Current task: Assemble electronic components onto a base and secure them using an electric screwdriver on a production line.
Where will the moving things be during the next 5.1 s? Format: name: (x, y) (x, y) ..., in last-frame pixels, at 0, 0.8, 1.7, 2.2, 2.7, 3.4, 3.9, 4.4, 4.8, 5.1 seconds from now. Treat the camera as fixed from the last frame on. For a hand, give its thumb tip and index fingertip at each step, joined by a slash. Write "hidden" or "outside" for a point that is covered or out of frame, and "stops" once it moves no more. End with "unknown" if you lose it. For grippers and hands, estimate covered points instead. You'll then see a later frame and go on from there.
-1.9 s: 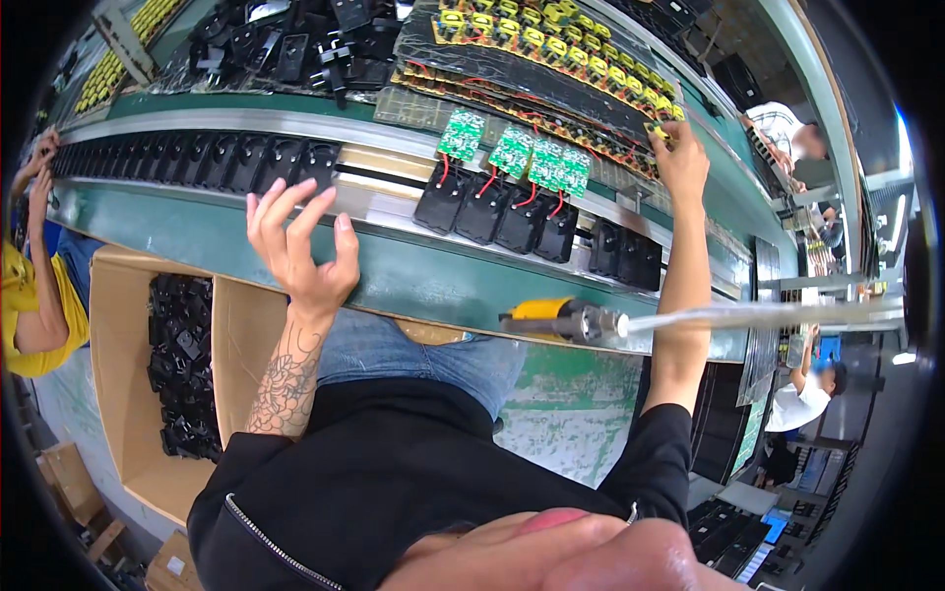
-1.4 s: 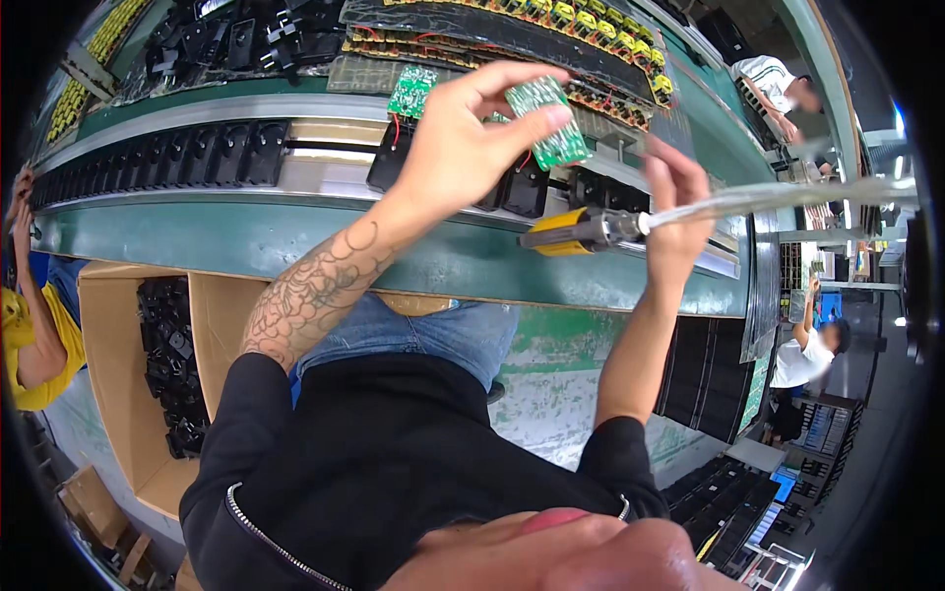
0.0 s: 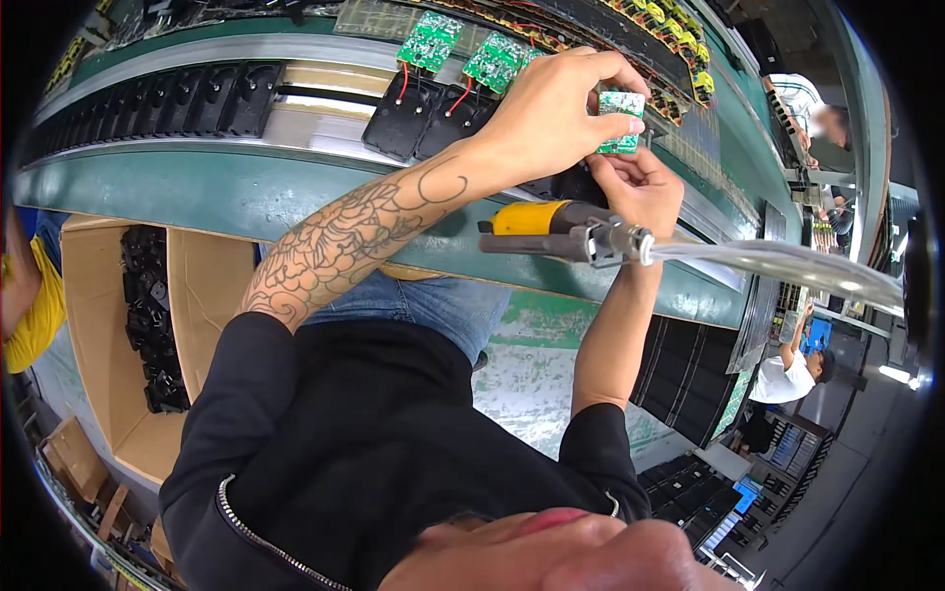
yellow electric screwdriver: (549, 225) (549, 225) (539, 294) (654, 166) (654, 173) (672, 187) (564, 373) stops
green circuit board with wires: (620, 121) (613, 126) (582, 119) (582, 122) (584, 127) (581, 127) (606, 125) (630, 137) (630, 145) (633, 151)
left hand: (623, 127)/(634, 99) (621, 129)/(627, 103) (580, 122)/(576, 99) (580, 113)/(584, 90) (572, 115)/(580, 95) (572, 113)/(573, 91) (619, 111)/(620, 85) (619, 132)/(616, 107) (630, 118)/(619, 102) (626, 116)/(617, 100)
right hand: (592, 158)/(598, 151) (594, 163)/(600, 154) (518, 386)/(512, 277) (689, 155)/(699, 140) (689, 155)/(703, 147) (717, 174)/(728, 162) (607, 166)/(610, 155) (617, 178)/(620, 171) (622, 182)/(630, 175) (627, 186)/(635, 178)

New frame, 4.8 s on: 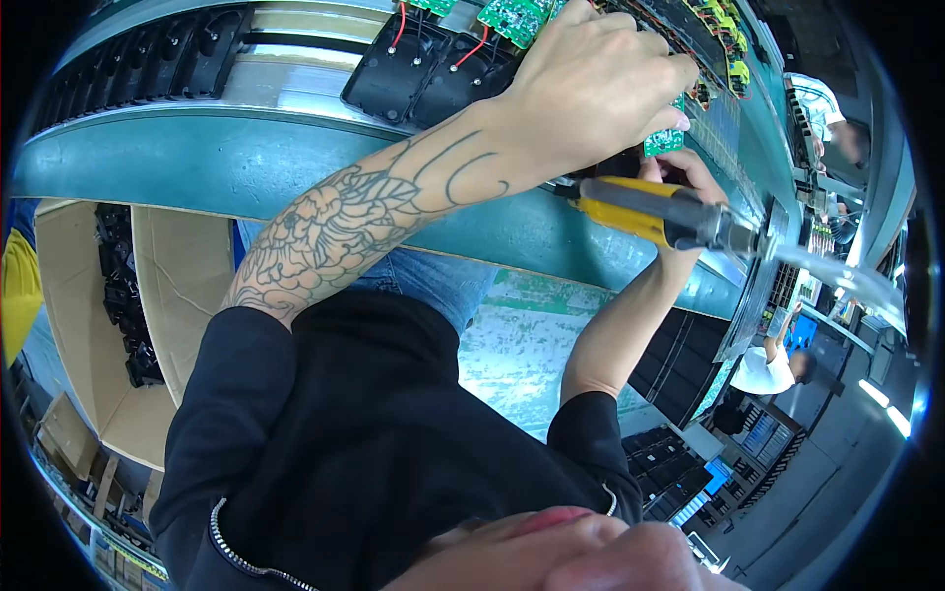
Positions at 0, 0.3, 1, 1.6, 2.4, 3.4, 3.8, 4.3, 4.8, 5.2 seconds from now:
yellow electric screwdriver: (650, 211) (650, 211) (650, 211) (650, 211) (650, 211) (650, 211) (625, 271) (698, 165) stops
green circuit board with wires: (664, 130) (669, 139) (667, 138) (666, 139) (669, 136) (635, 115) (629, 115) (631, 122) stops
left hand: (673, 103)/(661, 82) (668, 100)/(660, 79) (658, 96)/(657, 74) (655, 94)/(655, 74) (657, 97)/(656, 71) (632, 78)/(628, 60) (633, 75)/(627, 56) (636, 77)/(635, 61) (625, 73)/(623, 58) (624, 69)/(620, 59)
right hand: (644, 165)/(653, 159) (648, 170)/(658, 163) (649, 165)/(659, 154) (649, 160)/(657, 153) (652, 158)/(658, 153) (652, 157)/(659, 139) (599, 355)/(609, 255) (729, 136)/(738, 123) (723, 135)/(732, 129) (724, 139)/(734, 133)

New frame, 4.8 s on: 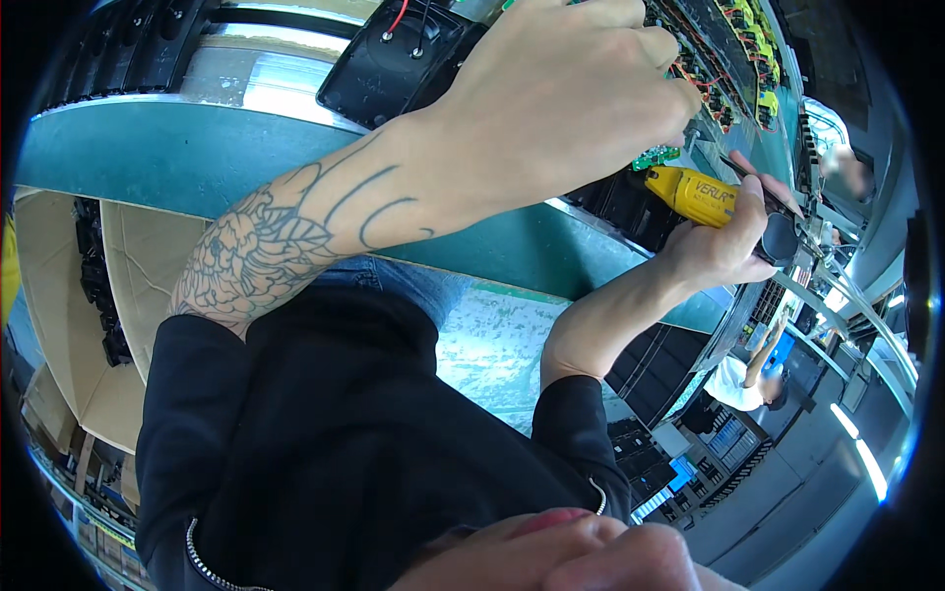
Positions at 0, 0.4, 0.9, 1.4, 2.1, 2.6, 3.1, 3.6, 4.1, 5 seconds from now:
yellow electric screwdriver: (712, 204) (712, 198) (635, 361) (493, 436) stops
green circuit board with wires: (656, 152) (653, 150) (647, 139) (637, 111) (620, 72) (620, 72) (620, 72) (620, 72) (620, 72) hidden
green circuit board with wires: (768, 106) (768, 106) (768, 106) (768, 106) (761, 97) (758, 169) (730, 166) (726, 170) (708, 154) (697, 159)
black plastic housing: (626, 202) (626, 202) (626, 202) (626, 202) (573, 152) (575, 168) (576, 185) hidden hidden hidden
black housing with wired green board: (384, 44) (384, 44) (384, 44) (384, 44) (295, 4) stops
black housing with wired green board: (483, 57) (483, 57) (483, 57) (483, 57) (381, 21) stops
left hand: (666, 98)/(665, 79) (666, 94)/(661, 79) (667, 115)/(698, 86) (695, 147)/(713, 131) (519, 196)/(551, 159) (683, 168)/(731, 103) (721, 178)/(711, 113) (712, 184)/(724, 128) (684, 153)/(699, 117) (679, 158)/(695, 121)
right hand: (750, 178)/(760, 172) (749, 180)/(761, 176) (721, 407)/(705, 350) (610, 222)/(624, 211) (753, 107)/(769, 110) (742, 207)/(757, 170) (688, 236)/(698, 212) (652, 179)/(664, 175) (657, 167)/(664, 158) (656, 171)/(661, 164)

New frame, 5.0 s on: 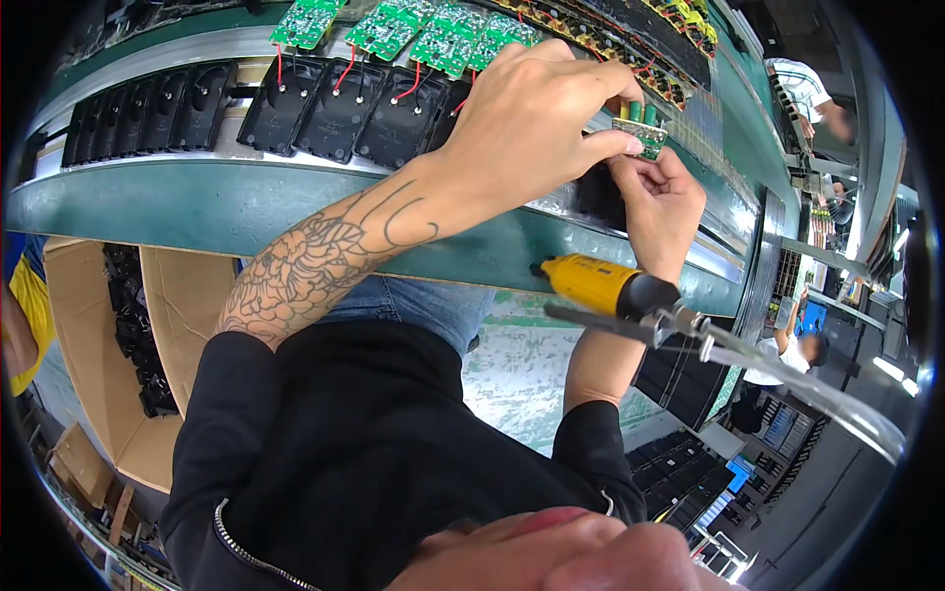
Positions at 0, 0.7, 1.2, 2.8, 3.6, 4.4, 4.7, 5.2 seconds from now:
green circuit board with wires: (638, 133) (635, 134) (633, 132) (629, 137) (659, 161) (292, 234) (255, 242) (395, 186)
right hand: (615, 160)/(619, 152) (611, 159)/(617, 153) (612, 159)/(618, 151) (600, 177)/(611, 165) (643, 183)/(670, 161) (597, 263)/(618, 258) (477, 323)/(480, 317) (657, 229)/(681, 209)

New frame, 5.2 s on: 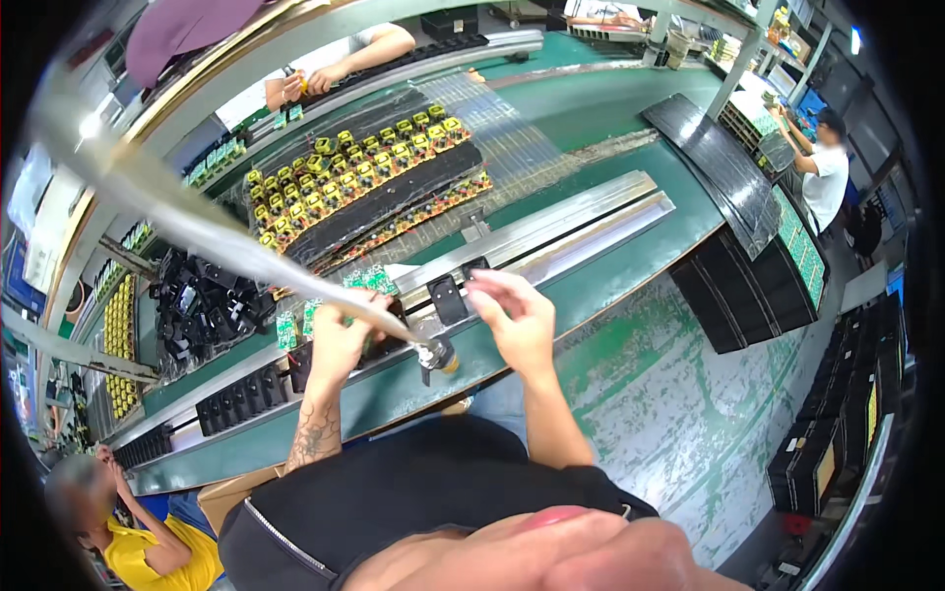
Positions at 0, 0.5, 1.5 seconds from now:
green circuit board with wires: (350, 375) (386, 306) (408, 319)
left hand: (380, 302)/(382, 301) (414, 306)/(415, 307) (439, 329)/(438, 333)
right hand: (477, 294)/(482, 269) (436, 304)/(432, 292) (463, 322)/(463, 312)

